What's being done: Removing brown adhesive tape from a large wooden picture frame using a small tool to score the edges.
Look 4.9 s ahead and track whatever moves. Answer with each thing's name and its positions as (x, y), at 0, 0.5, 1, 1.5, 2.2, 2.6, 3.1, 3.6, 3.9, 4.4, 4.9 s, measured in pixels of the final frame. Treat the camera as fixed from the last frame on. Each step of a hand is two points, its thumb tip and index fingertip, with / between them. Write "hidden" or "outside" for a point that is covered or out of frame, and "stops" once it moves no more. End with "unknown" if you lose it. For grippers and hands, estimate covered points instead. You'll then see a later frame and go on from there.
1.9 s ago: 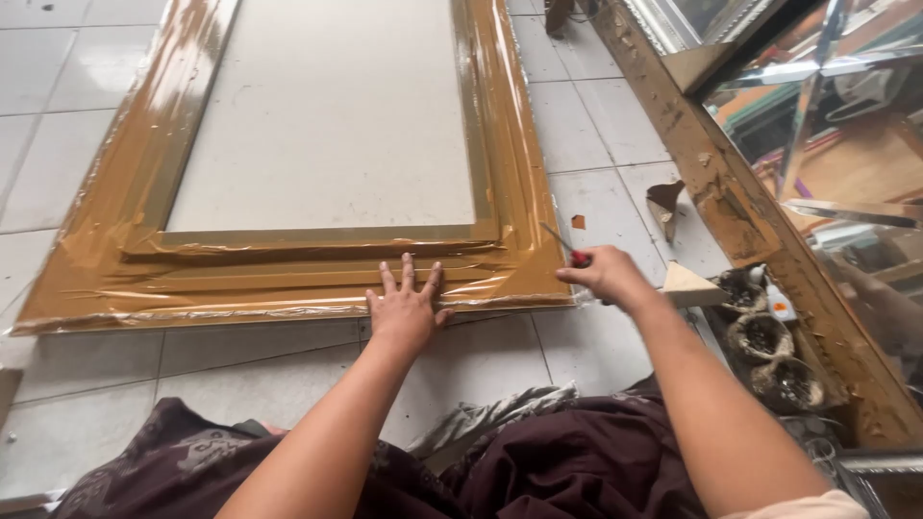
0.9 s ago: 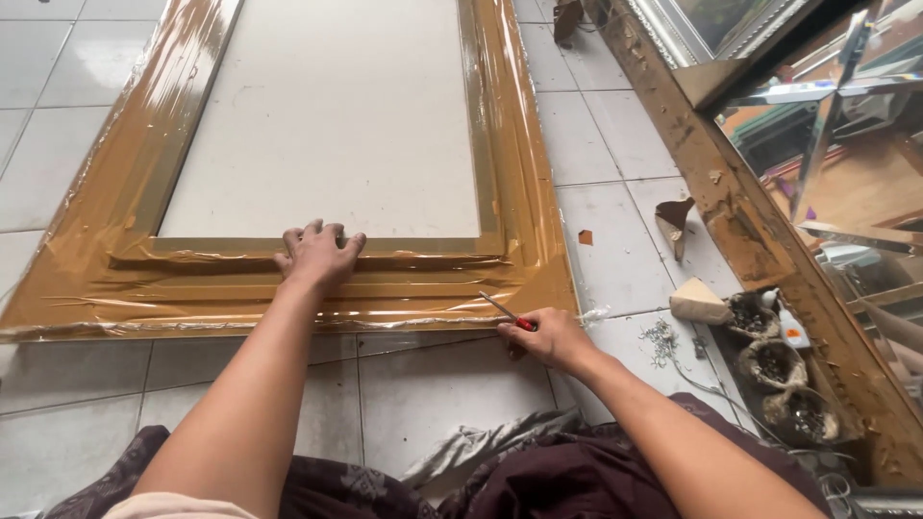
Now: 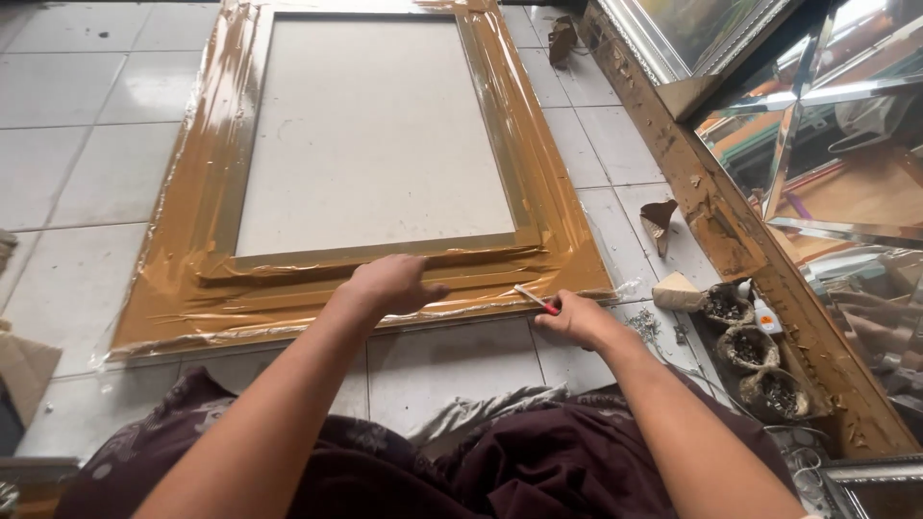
small red-handled screwdriver: (544, 303) (544, 309) (538, 314) (538, 308) (522, 299) (561, 269) (517, 281) (527, 285) (521, 278) stops
left hand: (440, 289)/(436, 270) (437, 341)/(426, 298) (448, 367)/(435, 315) (443, 363)/(433, 310) (445, 360)/(431, 309) (449, 357)/(438, 310) stops
right hand: (539, 318)/(553, 315) (551, 325)/(544, 306) (551, 329)/(533, 313) (545, 321)/(536, 304) (525, 300)/(525, 318) (557, 287)/(565, 294) (513, 292)/(515, 291) (504, 301)/(515, 290) (512, 292)/(514, 294) stops

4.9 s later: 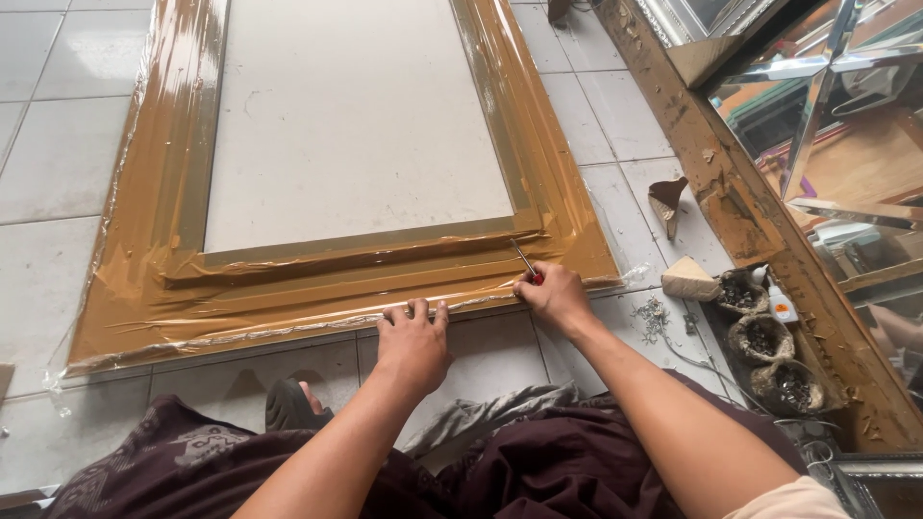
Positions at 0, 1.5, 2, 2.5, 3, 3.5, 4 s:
small red-handled screwdriver: (531, 270) (527, 271) (554, 259) (694, 278) (693, 273) (678, 249) (690, 214)
left hand: (447, 357)/(436, 305) (450, 357)/(442, 307) (453, 359)/(446, 308) (461, 358)/(452, 307) stops
right hand: (515, 289)/(519, 288) (518, 287)/(524, 290) (544, 272)/(552, 277) (683, 294)/(690, 302) (678, 294)/(691, 303) (666, 260)/(659, 275) (680, 228)/(676, 237)

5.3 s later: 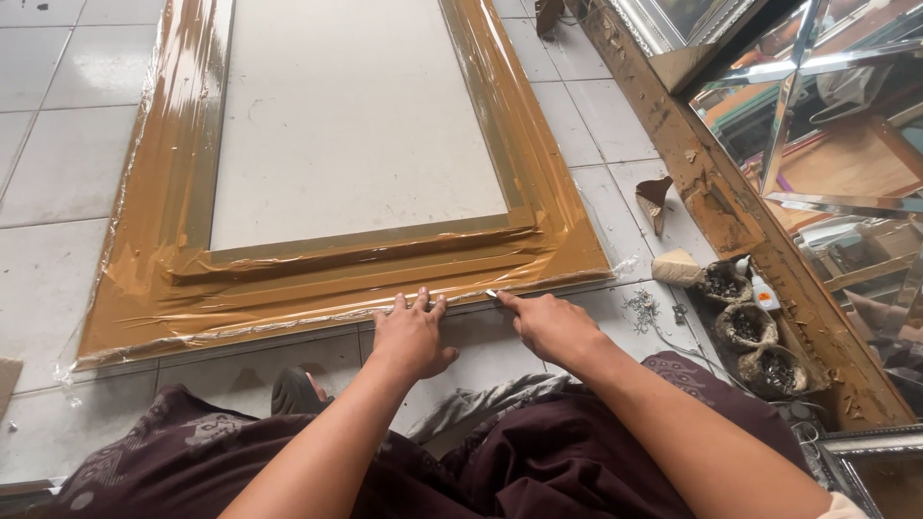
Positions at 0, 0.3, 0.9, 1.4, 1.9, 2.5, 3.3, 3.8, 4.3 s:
small red-handled screwdriver: (505, 300) (498, 304) (500, 311) (523, 240) (485, 268) (480, 271) (491, 260) (491, 268) (488, 268)
right hand: (523, 316)/(500, 297) (513, 320)/(492, 299) (504, 311)/(495, 324) (500, 243)/(514, 261) (483, 285)/(489, 286) (483, 293)/(490, 291) (482, 283)/(481, 274) (482, 296)/(483, 289) (481, 292)/(479, 283)

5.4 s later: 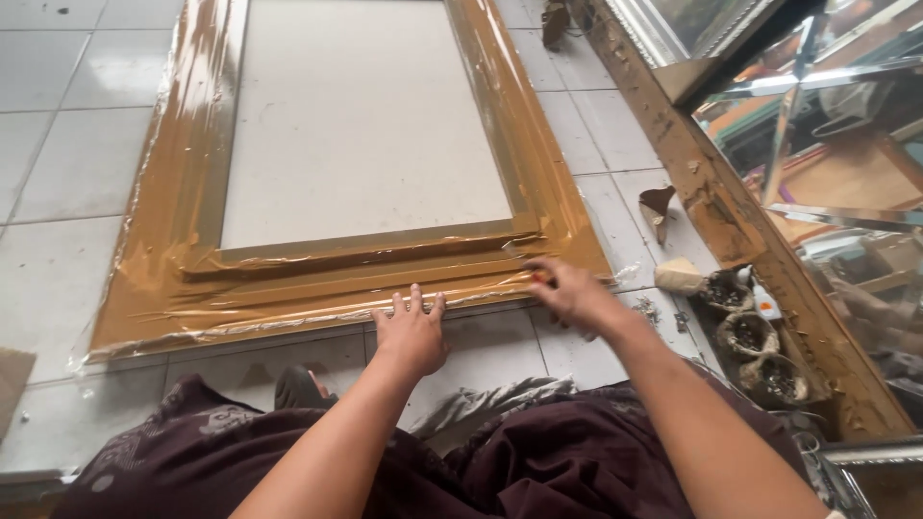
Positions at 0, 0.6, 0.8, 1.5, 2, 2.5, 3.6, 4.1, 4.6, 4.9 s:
small red-handled screwdriver: (532, 270) (477, 311) (475, 311) (478, 315) (484, 271) (457, 275) (452, 278) (460, 275) (478, 269) (467, 268)
left hand: (443, 347)/(436, 298) (432, 345)/(433, 298) (423, 341)/(424, 297) (413, 341)/(424, 290) (413, 335)/(419, 294) (414, 333)/(416, 295) (412, 331)/(417, 295) (415, 325)/(419, 292) stops
right hand: (528, 288)/(526, 266) (494, 328)/(479, 314) (496, 328)/(471, 309) (483, 312)/(473, 326) (468, 281)/(475, 279) (456, 292)/(463, 292) (447, 304)/(452, 300) (458, 299)/(455, 291) (473, 287)/(481, 286) (466, 289)/(474, 287)

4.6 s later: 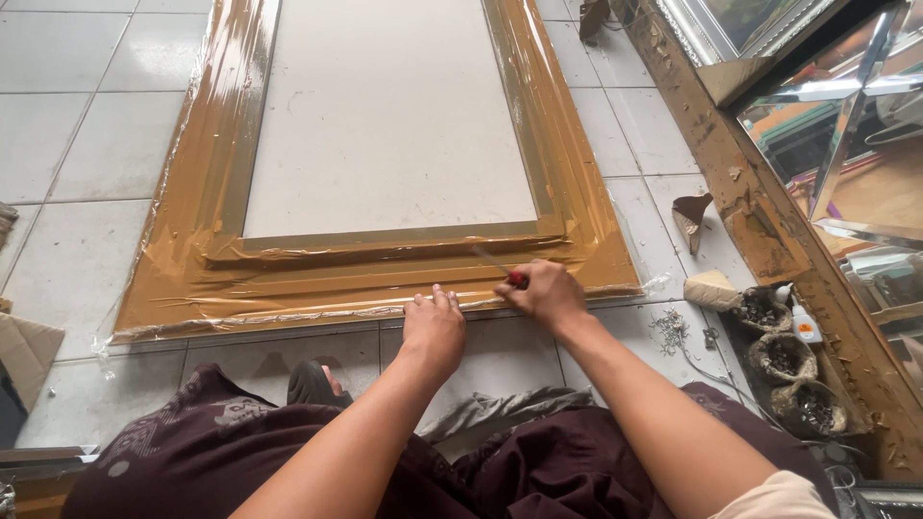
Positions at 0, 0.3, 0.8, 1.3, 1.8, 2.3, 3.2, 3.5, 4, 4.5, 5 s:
small red-handled screwdriver: (509, 274) (497, 272) (693, 287) (505, 298) (564, 227) (550, 239) (514, 252) (528, 249) (558, 265) (596, 250) (545, 266)
left hand: (442, 330)/(448, 296) (443, 327)/(448, 294) (443, 311)/(453, 309) (449, 319)/(449, 314) (456, 329)/(468, 323) (458, 329)/(470, 320) (454, 327)/(460, 323) (456, 329)/(467, 324) (462, 340)/(483, 303) (466, 341)/(482, 306) (470, 339)/(477, 300)
right hand: (504, 292)/(511, 291) (495, 293)/(503, 291) (684, 318)/(700, 317) (513, 326)/(515, 303) (542, 233)/(535, 240) (510, 240)/(516, 244) (480, 266)/(488, 262) (500, 253)/(505, 253) (527, 275)/(540, 271) (572, 249)/(575, 254) (528, 261)/(535, 279)

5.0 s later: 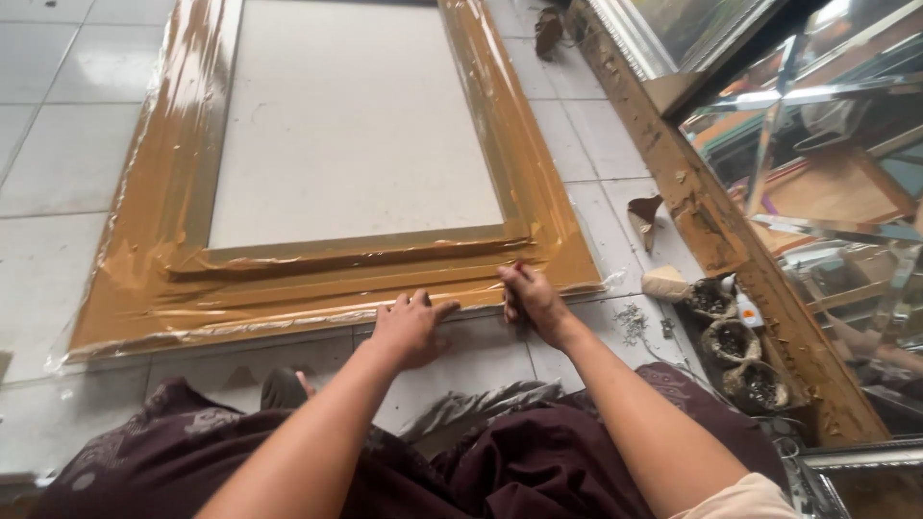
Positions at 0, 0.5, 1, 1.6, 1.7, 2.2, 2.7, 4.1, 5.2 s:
large taped wooden picture frame: (349, 115) (336, 91) (343, 78) (337, 112) (333, 108) (341, 106) (326, 107) (332, 110) (332, 110)
small red-handled screwdriver: (516, 270) (519, 275) (546, 248) (532, 242) (530, 238) (478, 268) (478, 271) (478, 262) (475, 260)
left hand: (446, 343)/(452, 304) (283, 240)/(271, 234) (333, 234)/(310, 230) (364, 276)/(331, 255) (394, 265)/(365, 245) (399, 284)/(369, 219) (366, 267)/(355, 218) (374, 278)/(354, 220) (386, 297)/(356, 224)
right hand: (501, 265)/(508, 283) (507, 276)/(504, 286) (524, 254)/(539, 246) (506, 250)/(527, 236) (508, 252)/(532, 240) (486, 273)/(487, 270) (490, 268)/(486, 271) (483, 260)/(476, 260) (494, 265)/(475, 262)

